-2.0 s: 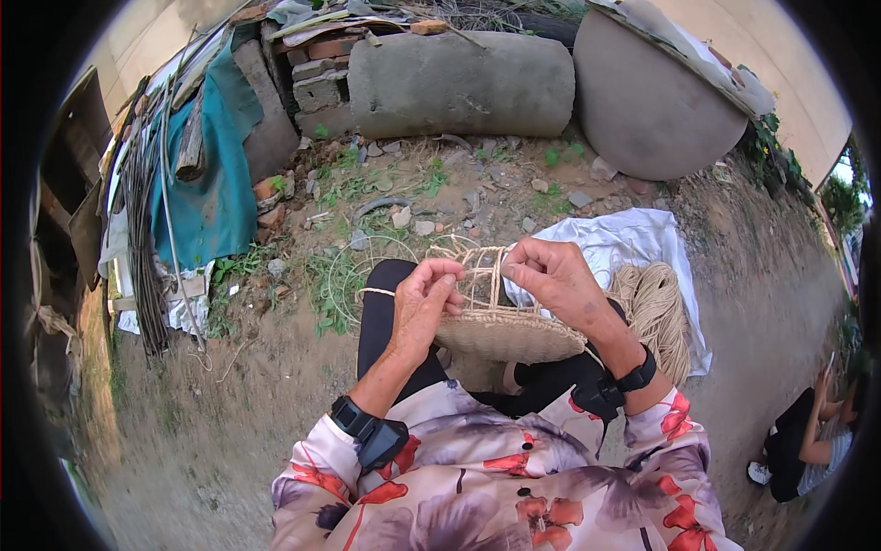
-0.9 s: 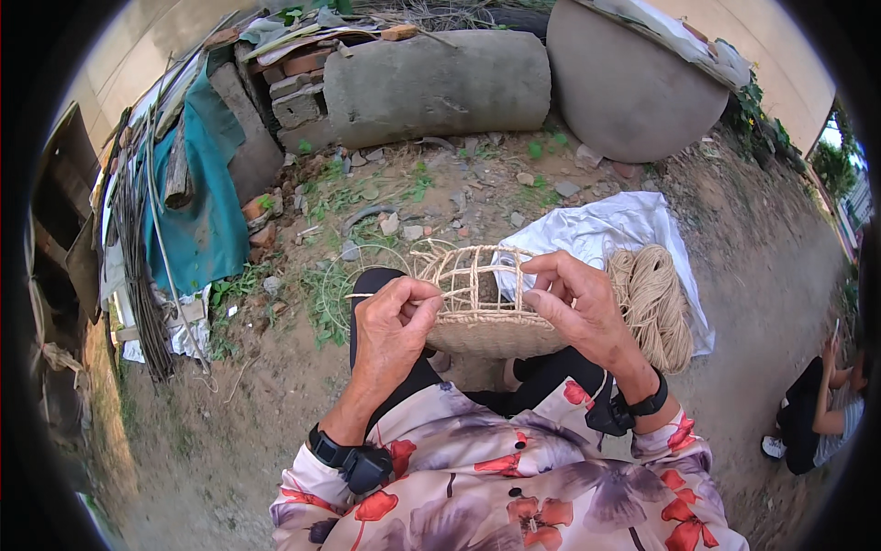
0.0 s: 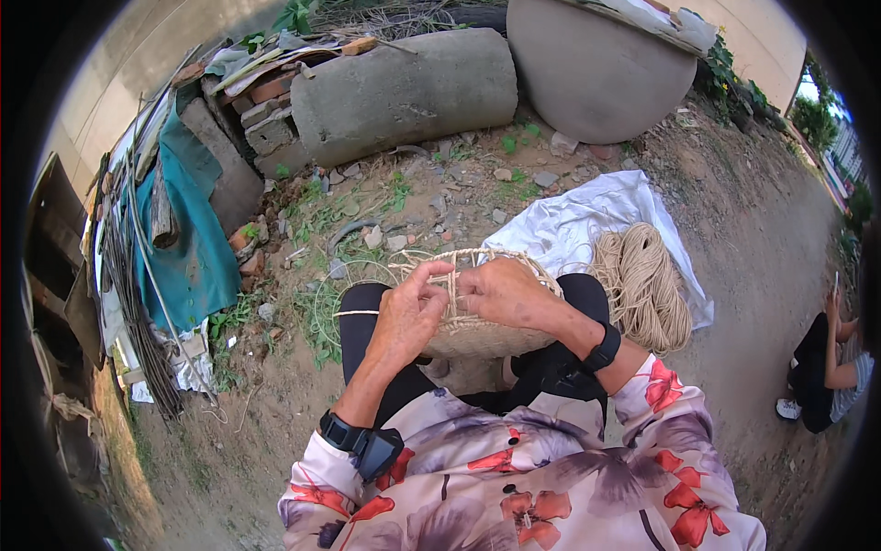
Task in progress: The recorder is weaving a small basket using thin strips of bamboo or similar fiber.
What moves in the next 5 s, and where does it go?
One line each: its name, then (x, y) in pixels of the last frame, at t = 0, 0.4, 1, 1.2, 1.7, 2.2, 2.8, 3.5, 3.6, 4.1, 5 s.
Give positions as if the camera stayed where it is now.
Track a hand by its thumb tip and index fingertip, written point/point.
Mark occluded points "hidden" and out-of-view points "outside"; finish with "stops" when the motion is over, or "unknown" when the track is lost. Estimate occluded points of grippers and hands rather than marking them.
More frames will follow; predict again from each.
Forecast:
small woven fiber basket: (479, 314) (510, 307) (491, 307) (475, 302) (485, 293) (487, 294) (485, 296) (470, 308) (470, 308) (471, 312) (478, 313)
thin beige weaving strand: (453, 282) (520, 277) (486, 291) (467, 297) (501, 291) (493, 292) (494, 304) (468, 305) (468, 305) (466, 298) (470, 294)
left hand: (446, 295)/(448, 273) (473, 268)/(476, 262) (466, 297)/(464, 291) (451, 310)/(452, 301) (479, 301)/(494, 290) (477, 299)/(488, 287) (485, 333)/(506, 288) (460, 312)/(445, 271) (459, 312)/(445, 272) (438, 299)/(439, 272) (459, 307)/(453, 303)
right hand: (472, 301)/(477, 302) (554, 286)/(562, 298) (509, 300)/(501, 293) (487, 296)/(483, 290) (513, 303)/(508, 294) (504, 311)/(495, 305) (510, 322)/(504, 320) (486, 303)/(477, 292) (489, 303)/(479, 289) (479, 304)/(478, 294) (491, 288)/(486, 281)

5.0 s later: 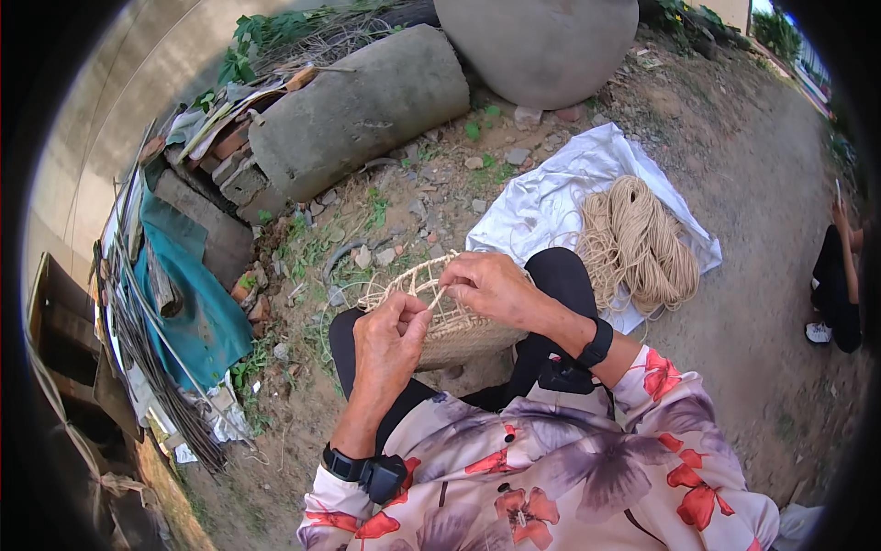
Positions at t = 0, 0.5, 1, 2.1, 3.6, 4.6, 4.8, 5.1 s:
small woven fiber basket: (447, 317) (444, 313) (452, 311) (447, 306) (446, 312) (450, 309) (453, 307) (465, 308)
thin beige weaving strand: (435, 300) (431, 302) (448, 303) (473, 295) (441, 311) (465, 298) (466, 300) (455, 302)
left hand: (426, 316)/(420, 313) (411, 311)/(406, 310) (426, 311)/(425, 310) (465, 305)/(465, 295) (414, 285)/(419, 286) (449, 303)/(449, 300) (449, 300)/(450, 300) (443, 305)/(445, 307)
right hand: (456, 289)/(451, 283) (459, 300)/(455, 294) (481, 292)/(476, 284) (487, 294)/(486, 282) (466, 327)/(461, 319) (463, 309)/(465, 301) (471, 309)/(474, 297) (464, 302)/(473, 297)

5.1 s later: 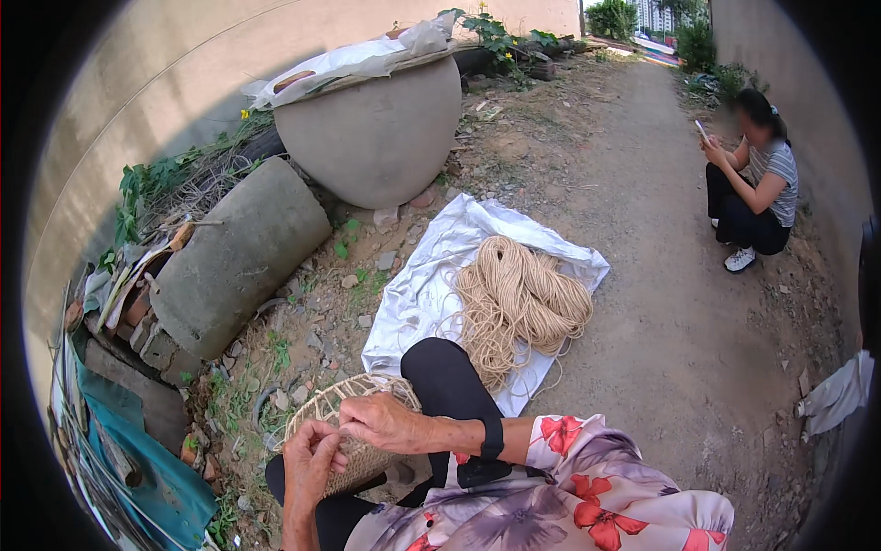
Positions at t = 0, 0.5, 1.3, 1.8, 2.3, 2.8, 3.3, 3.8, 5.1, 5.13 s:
left hand: (334, 436)/(336, 437) (325, 439)/(326, 439) (323, 441)/(317, 438) (325, 440)/(322, 438) (329, 451)/(325, 442) (339, 447)/(341, 444) (342, 447)/(337, 438) (340, 448)/(336, 441) (334, 443)/(328, 438) (334, 444)/(328, 438)
right hand: (347, 430)/(353, 423) (332, 427)/(343, 423) (335, 428)/(353, 424) (342, 446)/(341, 432) (352, 443)/(350, 432) (356, 451)/(359, 441) (359, 437)/(357, 432) (358, 439)/(358, 436) (345, 429)/(347, 424) (344, 430)/(347, 425)

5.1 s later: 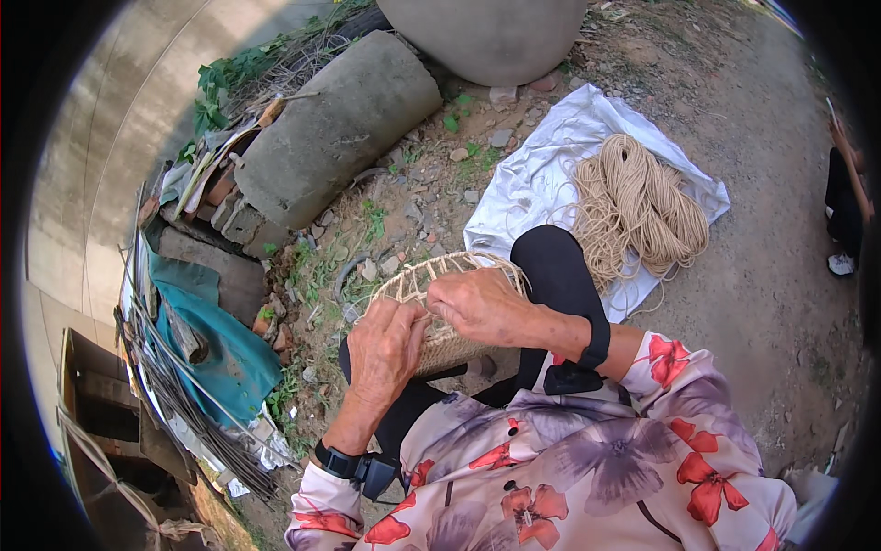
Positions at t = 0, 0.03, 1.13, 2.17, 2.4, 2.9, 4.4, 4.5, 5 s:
thin beige weaving strand: (428, 313) (428, 313) (426, 320) (436, 320) (436, 321) (437, 329) (428, 318) (428, 315) (423, 320)
left hand: (423, 322)/(417, 315) (423, 323)/(417, 316) (426, 328)/(418, 322) (429, 328)/(422, 327) (431, 325)/(424, 328) (429, 324)/(428, 332) (407, 329)/(405, 316) (397, 330)/(396, 313) (398, 343)/(394, 333)
right hand: (439, 307)/(443, 302) (438, 308)/(442, 302) (442, 326)/(444, 319) (450, 323)/(451, 316) (449, 329)/(453, 321) (453, 346)/(457, 339) (452, 324)/(454, 317) (460, 320)/(466, 315) (458, 320)/(462, 316)

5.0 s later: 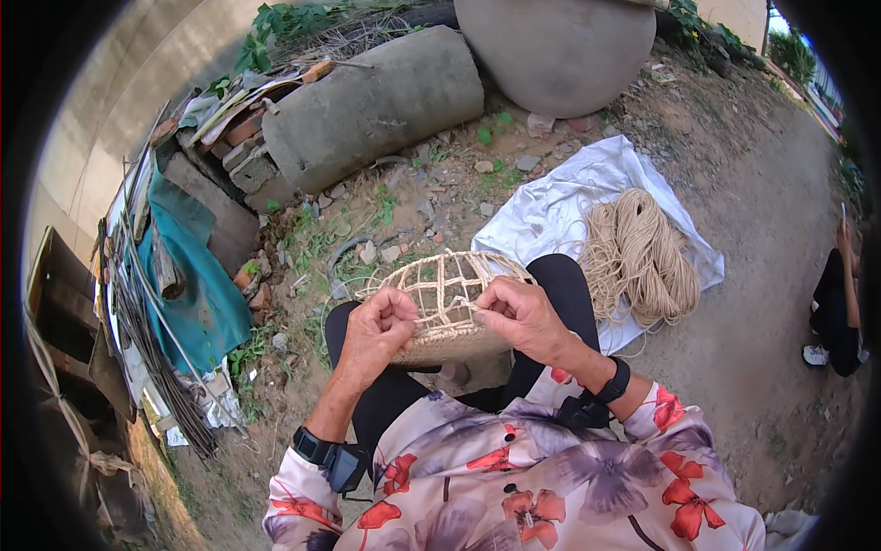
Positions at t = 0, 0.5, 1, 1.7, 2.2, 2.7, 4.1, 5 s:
thin beige weaving strand: (445, 310) (434, 321) (429, 329) (430, 333) (503, 319) (469, 300) (469, 299) (422, 324)
left hand: (412, 327)/(411, 316) (409, 335)/(405, 328) (403, 342)/(397, 337) (407, 337)/(404, 343) (482, 326)/(472, 323) (454, 322)/(453, 302) (437, 319)/(442, 310) (405, 342)/(398, 340)
right hand: (479, 317)/(483, 315) (475, 318)/(465, 312) (486, 313)/(461, 306) (481, 346)/(462, 313) (532, 331)/(533, 299) (494, 315)/(497, 311) (514, 305)/(495, 297) (468, 319)/(454, 310)

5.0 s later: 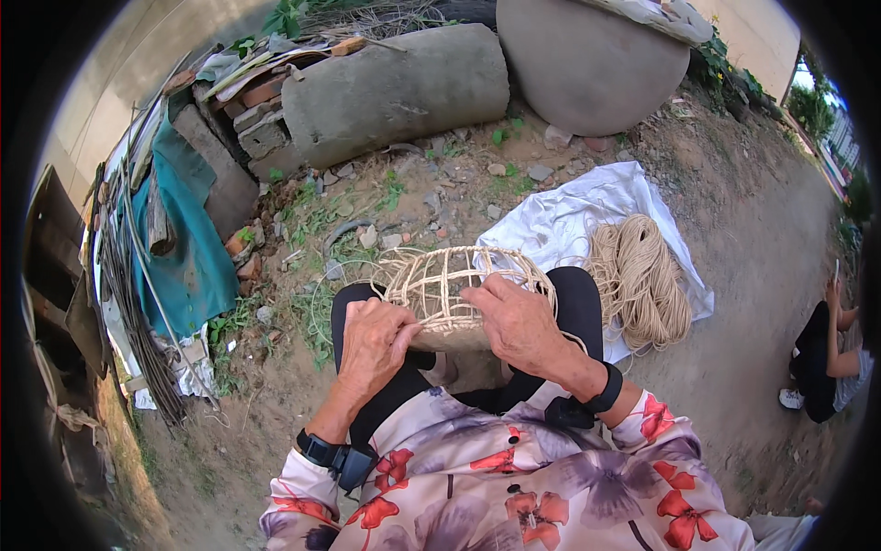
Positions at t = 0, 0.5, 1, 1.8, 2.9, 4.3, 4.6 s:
thin beige weaving strand: (439, 314) (432, 321) (445, 318) (488, 286) (438, 335) (372, 330) (383, 331)
left hand: (418, 330)/(410, 328) (411, 327)/(402, 326) (420, 326)/(413, 331) (436, 299)/(441, 286) (409, 355)/(405, 352) (340, 337)/(335, 338) (365, 323)/(373, 307)
right hand: (488, 315)/(476, 304) (476, 317)/(459, 310) (483, 282)/(472, 278) (510, 321)/(512, 314) (508, 327)/(495, 310) (472, 343)/(455, 321) (523, 313)/(505, 298)

